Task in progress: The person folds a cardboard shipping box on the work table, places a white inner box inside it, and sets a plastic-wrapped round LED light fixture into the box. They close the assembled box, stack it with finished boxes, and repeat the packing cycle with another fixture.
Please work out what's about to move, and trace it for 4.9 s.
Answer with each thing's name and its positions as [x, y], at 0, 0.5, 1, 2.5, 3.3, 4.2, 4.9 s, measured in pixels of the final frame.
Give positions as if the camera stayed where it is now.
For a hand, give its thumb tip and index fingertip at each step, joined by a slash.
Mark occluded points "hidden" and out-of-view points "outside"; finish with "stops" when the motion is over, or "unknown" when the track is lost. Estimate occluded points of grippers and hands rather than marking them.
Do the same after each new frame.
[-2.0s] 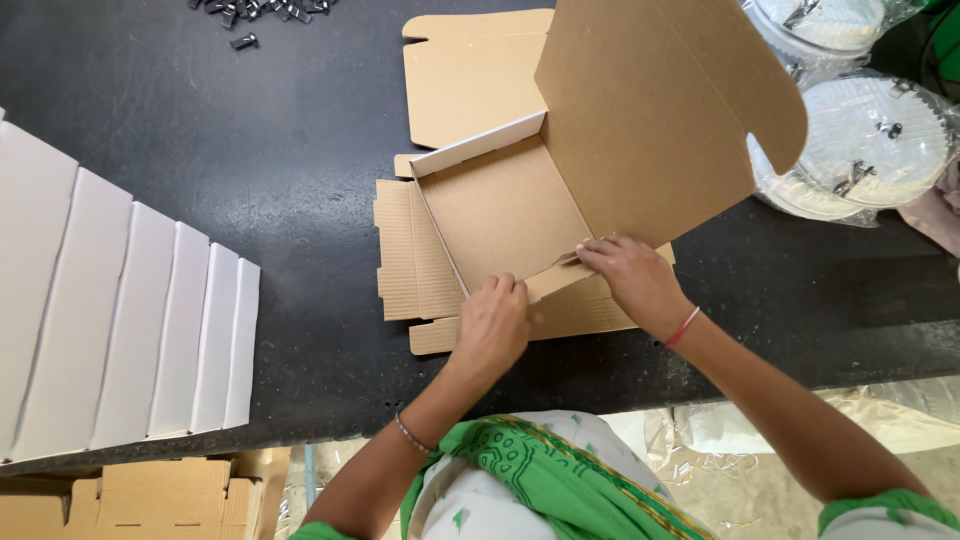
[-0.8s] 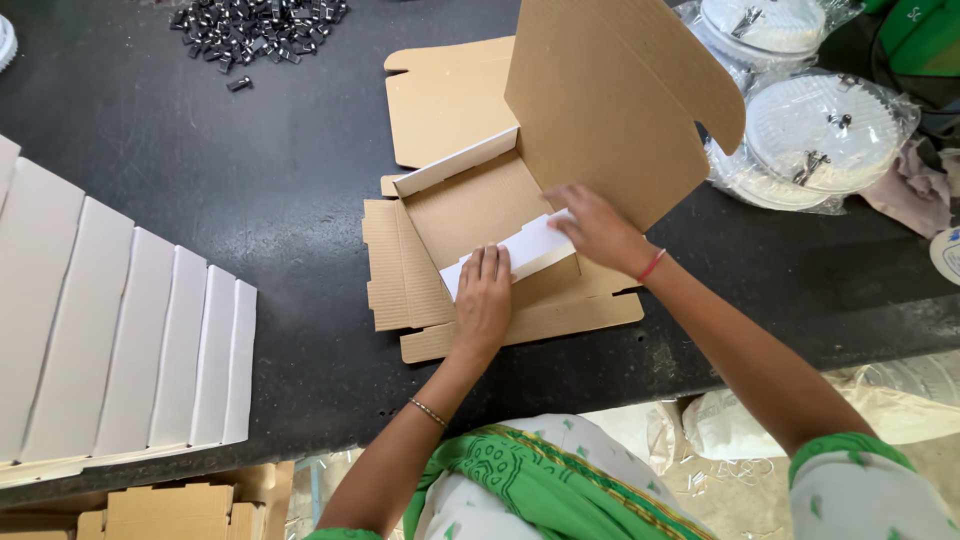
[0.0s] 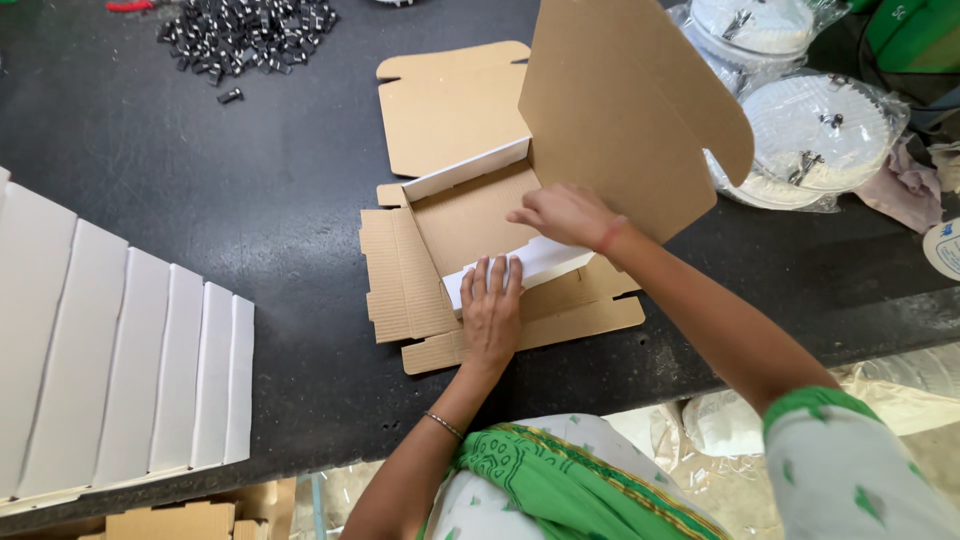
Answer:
white and brown cardboard mailer box: [492, 213] [499, 218] [502, 232] [514, 228] [520, 247] [514, 182] [511, 156]
left hand: [517, 287]/[512, 259] [521, 292]/[502, 289] [575, 321]/[563, 264] [410, 193]/[355, 157] [426, 244]/[447, 221] [434, 173]/[378, 112] [426, 87]/[420, 86]
right hand: [517, 217]/[541, 222] [541, 287]/[550, 270] [577, 253]/[582, 211] [606, 179]/[607, 161] [621, 231]/[598, 203] [613, 155]/[620, 112] [615, 83]/[611, 66]

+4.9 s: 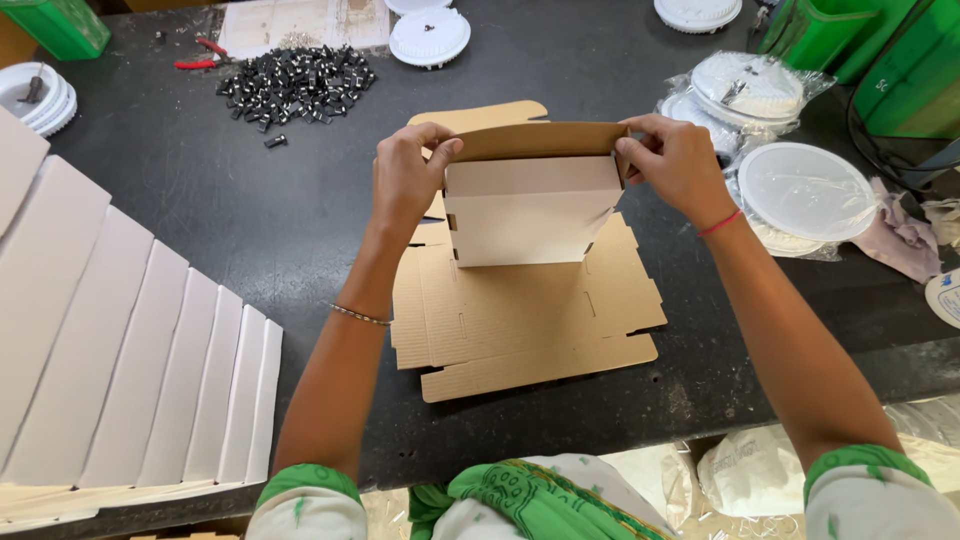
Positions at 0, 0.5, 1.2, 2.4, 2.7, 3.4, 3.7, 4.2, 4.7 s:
white and brown cardboard mailer box: [530, 202] [530, 204] [529, 212] outside outside hidden hidden hidden hidden
left hand: [458, 140]/[451, 140] [460, 167]/[446, 150] [453, 195]/[446, 187] [233, 374]/outside unknown
right hand: [624, 141]/[621, 127] [622, 164]/[626, 143] [607, 234]/[626, 226] [171, 85]/[87, 51] outside [20, 43]/[17, 34] [347, 241]/[341, 239] [606, 247]/[604, 248] [451, 254]/[464, 215]

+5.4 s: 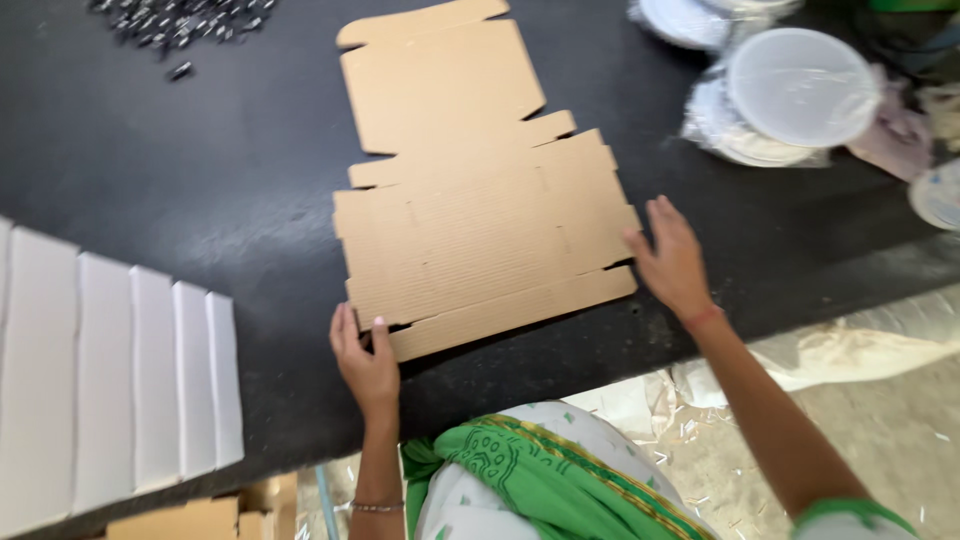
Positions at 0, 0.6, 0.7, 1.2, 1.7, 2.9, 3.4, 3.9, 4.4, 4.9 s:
white and brown cardboard mailer box: [480, 210] [482, 204] [483, 197] [502, 180] [501, 184] [489, 215] [490, 223] [490, 218] stops
left hand: [378, 320]/[348, 303] [361, 297]/[347, 284] [363, 304]/[359, 290] [495, 280]/[454, 240] [548, 276]/[504, 232] [465, 206]/[451, 186] [382, 155]/[412, 176] [507, 386]/[492, 350] [478, 323]/[462, 286] [367, 148]/[388, 145]
right hand: [628, 233]/[647, 208] [664, 207]/[674, 181] [670, 214]/[666, 197] [566, 247]/[581, 201] [535, 263]/[544, 228] [521, 198]/[524, 172] [573, 113]/[546, 149] [583, 341]/[584, 330] [540, 331]/[522, 314] [544, 300]/[531, 294]

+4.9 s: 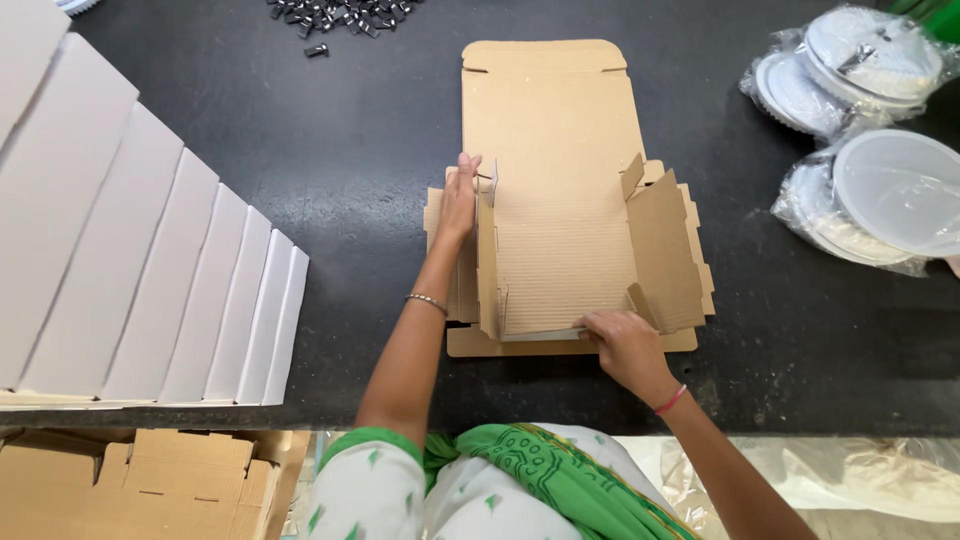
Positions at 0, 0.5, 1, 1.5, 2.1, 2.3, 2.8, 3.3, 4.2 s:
white and brown cardboard mailer box: [559, 240] [560, 237] [570, 245] [566, 236] [595, 217] [598, 217] [576, 238] [576, 225] [563, 221]
flat brown cardboard box blank: [465, 278] [465, 278] [465, 278] [453, 268] [497, 211] stops
left hand: [463, 153]/[479, 155] [462, 187]/[484, 199] [512, 221]/[481, 208] [499, 235]/[470, 219] [594, 291]/[567, 272] [584, 290]/[560, 277] [528, 256]/[523, 225] [509, 270]/[528, 260] [553, 287]/[544, 264]
right hand: [592, 336]/[581, 327] [594, 340]/[577, 329] [568, 352]/[540, 338] [527, 328]/[535, 297] [599, 297]/[614, 288] [599, 296]/[610, 292] [675, 290]/[641, 253] [654, 292]/[644, 271] [627, 280]/[610, 256]

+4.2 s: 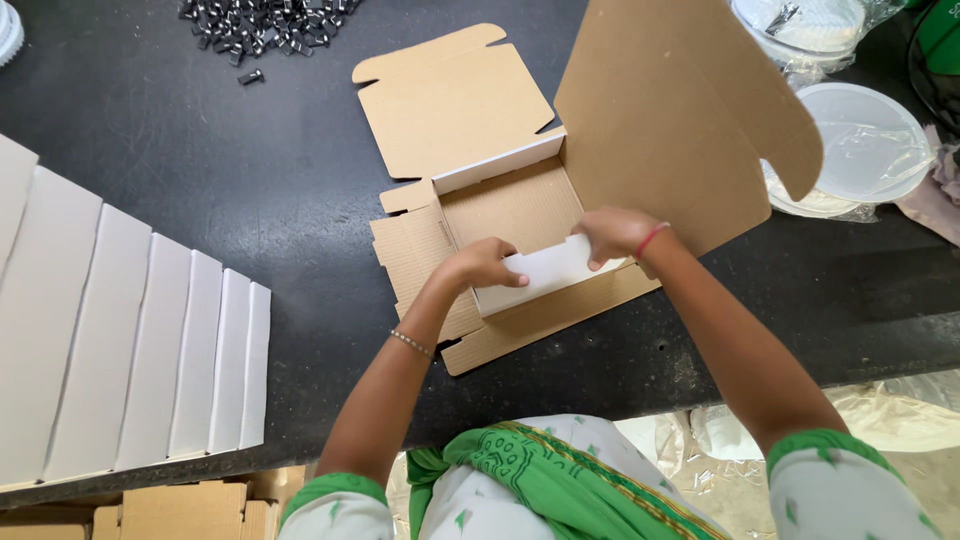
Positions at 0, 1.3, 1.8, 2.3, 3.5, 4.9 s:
white and brown cardboard mailer box: [525, 214] [528, 214] [524, 216] [519, 220] [514, 222] [557, 242]
plastic-wrapped round LED light: [862, 143] [862, 143] [862, 143] [862, 143] [862, 143] [575, 238]
left hand: [525, 282]/[514, 260] [537, 290]/[526, 257] [526, 289]/[511, 273] [523, 282]/[517, 264] [560, 288]/[533, 288] [476, 241]/[479, 228]
right hand: [596, 264]/[577, 243] [606, 284]/[593, 253] [601, 266]/[587, 246] [597, 266]/[568, 239] [568, 284]/[575, 263] [637, 190]/[620, 182]

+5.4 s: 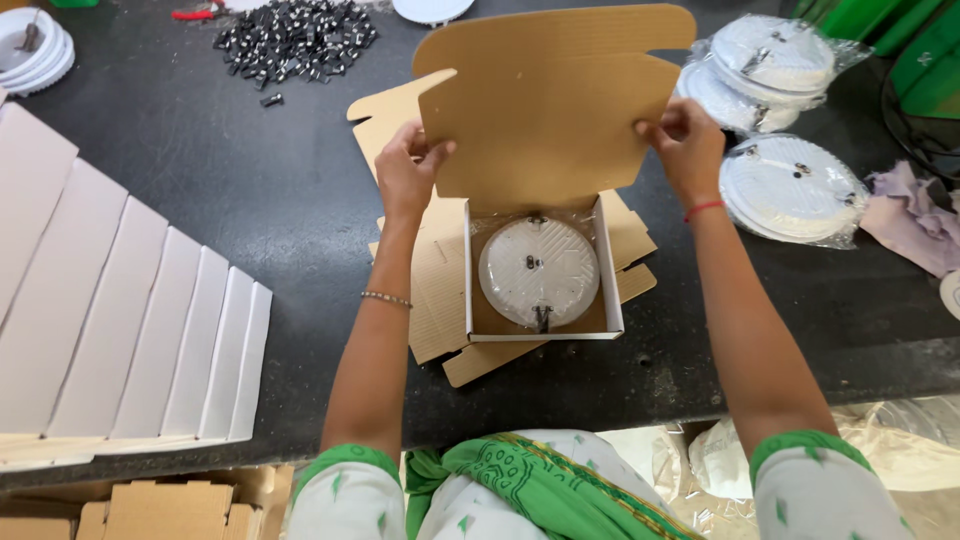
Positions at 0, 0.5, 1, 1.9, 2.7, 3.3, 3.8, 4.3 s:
white and brown cardboard mailer box: [540, 247] [540, 267] [542, 274] [542, 189] [544, 186] [538, 194] stops
left hand: [448, 145]/[423, 118] [458, 244]/[464, 195] [488, 361]/[480, 291] [447, 127]/[438, 125] [462, 129]/[461, 118] [453, 166]/[460, 159] [454, 207]/[449, 205] [450, 236]/[445, 240]
right hand: [644, 121]/[667, 104] [642, 240]/[629, 202] [613, 349]/[609, 286] [664, 139]/[662, 122] [649, 140]/[646, 109] [640, 188]/[639, 165] [633, 188]/[638, 161] [632, 189]/[634, 160]

